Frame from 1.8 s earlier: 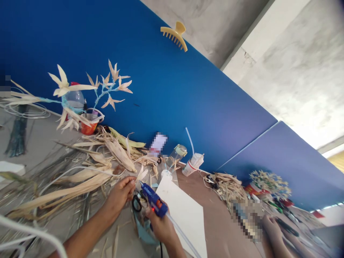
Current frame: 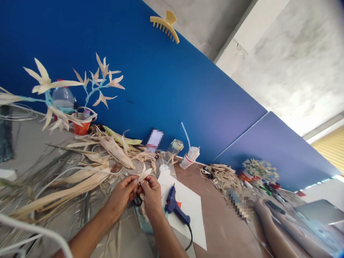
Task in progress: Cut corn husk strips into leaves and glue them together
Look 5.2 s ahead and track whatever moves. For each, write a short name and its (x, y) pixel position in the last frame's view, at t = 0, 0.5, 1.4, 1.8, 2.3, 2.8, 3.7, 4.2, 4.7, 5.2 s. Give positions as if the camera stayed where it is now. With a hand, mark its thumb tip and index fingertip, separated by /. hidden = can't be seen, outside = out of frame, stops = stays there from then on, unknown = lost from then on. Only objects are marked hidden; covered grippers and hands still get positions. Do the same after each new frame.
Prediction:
right hand: (141, 180)/(141, 182) (140, 180)/(140, 181) (141, 181)/(142, 179) (141, 182)/(142, 181) (140, 183)/(141, 182) (142, 182)/(143, 180) (140, 183)/(142, 182) (151, 175)/(147, 180) (146, 178)/(147, 182) (152, 172)/(147, 182)

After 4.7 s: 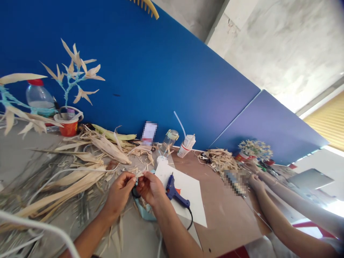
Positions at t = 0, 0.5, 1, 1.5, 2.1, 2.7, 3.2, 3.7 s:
white wire stem with husk leaves: (140, 174) (139, 173) (134, 168) (127, 166) (120, 163) (119, 159) (110, 158) hidden
left hand: (136, 177)/(136, 179) (137, 177)/(136, 178) (135, 176)/(131, 174) (132, 172)/(130, 172) (125, 169)/(120, 166) (123, 168)/(118, 163) (121, 165)/(118, 164) unknown
right hand: (142, 171)/(144, 175) (147, 165)/(143, 175) (135, 176)/(136, 176) (144, 172)/(141, 176) (148, 173)/(146, 173) (160, 164)/(159, 164) (155, 166)/(154, 165) (153, 166)/(153, 166)

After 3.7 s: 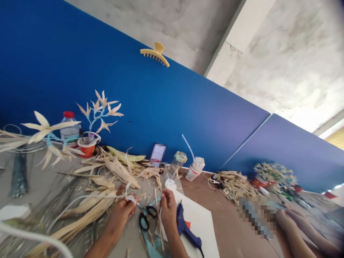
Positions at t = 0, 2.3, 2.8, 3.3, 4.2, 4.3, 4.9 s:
white wire stem with husk leaves: hidden (121, 201) (126, 197) (129, 200) (133, 207) (132, 208) (138, 214)
pinkish dried corn husk bundle: (121, 171) (126, 174) (134, 174) (137, 176) stops
thin corn husk strip: outside outside outside (152, 199) stops
right hand: (162, 193)/(162, 192) (150, 185)/(146, 189) outside (150, 202)/(153, 205) (152, 198)/(154, 203) (151, 200)/(152, 203) (148, 202)/(149, 204)

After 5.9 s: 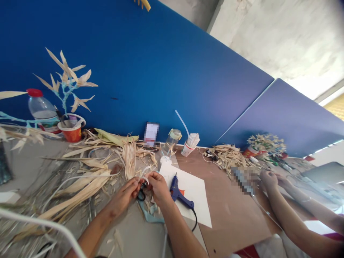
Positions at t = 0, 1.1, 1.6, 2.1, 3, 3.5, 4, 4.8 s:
white wire stem with husk leaves: (142, 180) (138, 173) (140, 175) (133, 171) (122, 166) (111, 165) (106, 167) (111, 168)
pinkish dried corn husk bundle: (129, 157) (129, 157) (129, 157) (129, 157) (129, 157) (129, 157) (128, 159) (130, 172)
left hand: (139, 182)/(143, 183) (142, 182)/(143, 183) (142, 183)/(144, 185) (139, 178)/(138, 178) (126, 172)/(127, 173) (121, 172)/(119, 170) (121, 171)/(119, 170) (125, 172)/(124, 172)
right hand: (145, 177)/(147, 179) (146, 177)/(146, 180) (145, 179)/(146, 181) (146, 178)/(147, 181) (152, 174)/(153, 168) (143, 172)/(142, 168) (132, 162)/(130, 159) (135, 164)/(132, 169)

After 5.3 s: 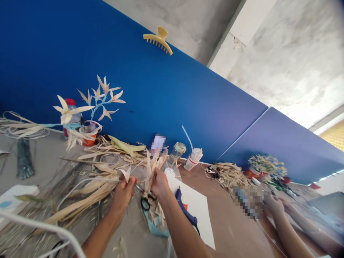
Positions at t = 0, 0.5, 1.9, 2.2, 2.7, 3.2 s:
white wire stem with husk leaves: (126, 174) (128, 176) (114, 176) (116, 176) (116, 175) (123, 178)
pinkish dried corn husk bundle: (152, 172) (155, 154) (163, 161) stops
broad pale corn husk: hidden hidden (122, 135) (140, 128) (144, 138) (140, 169)
right hand: (152, 166)/(148, 168) (155, 158)/(158, 149) (125, 133)/(125, 135) (141, 120)/(141, 124) (147, 142)/(145, 135) (142, 187)/(136, 178)

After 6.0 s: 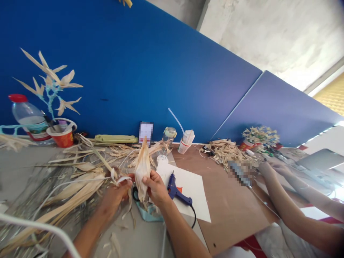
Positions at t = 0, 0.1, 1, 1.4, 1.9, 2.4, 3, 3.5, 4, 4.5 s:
white wire stem with husk leaves: (117, 178) (120, 179) (112, 178) (113, 178) (108, 178) (112, 180) (94, 176) (99, 177) (90, 176) (84, 176)
black-handled scissors: (136, 193) (136, 193) (136, 193) (136, 193) (136, 193) (136, 191) (137, 189) (138, 189) (144, 181) (140, 181)
broad pale corn husk: (142, 171) (141, 171) (138, 172) (138, 172) (136, 176) (133, 182) (110, 172) (115, 172) (110, 172) (106, 172)
left hand: (133, 181)/(135, 179) (137, 183)/(136, 182) (131, 178)/(127, 180) (132, 177)/(129, 183) (129, 178)/(125, 179) (131, 182)/(127, 183) (112, 169)/(108, 177) (116, 169)/(111, 180) (108, 169)/(106, 176) (101, 168)/(101, 172)
right hand: (143, 179)/(142, 174) (141, 180)/(140, 175) (143, 181)/(143, 177) (146, 174)/(145, 178) (147, 173)/(148, 178) (143, 176)/(144, 181) (140, 189)/(142, 185) (139, 194)/(140, 186) (143, 180)/(144, 175) (146, 183)/(138, 179)

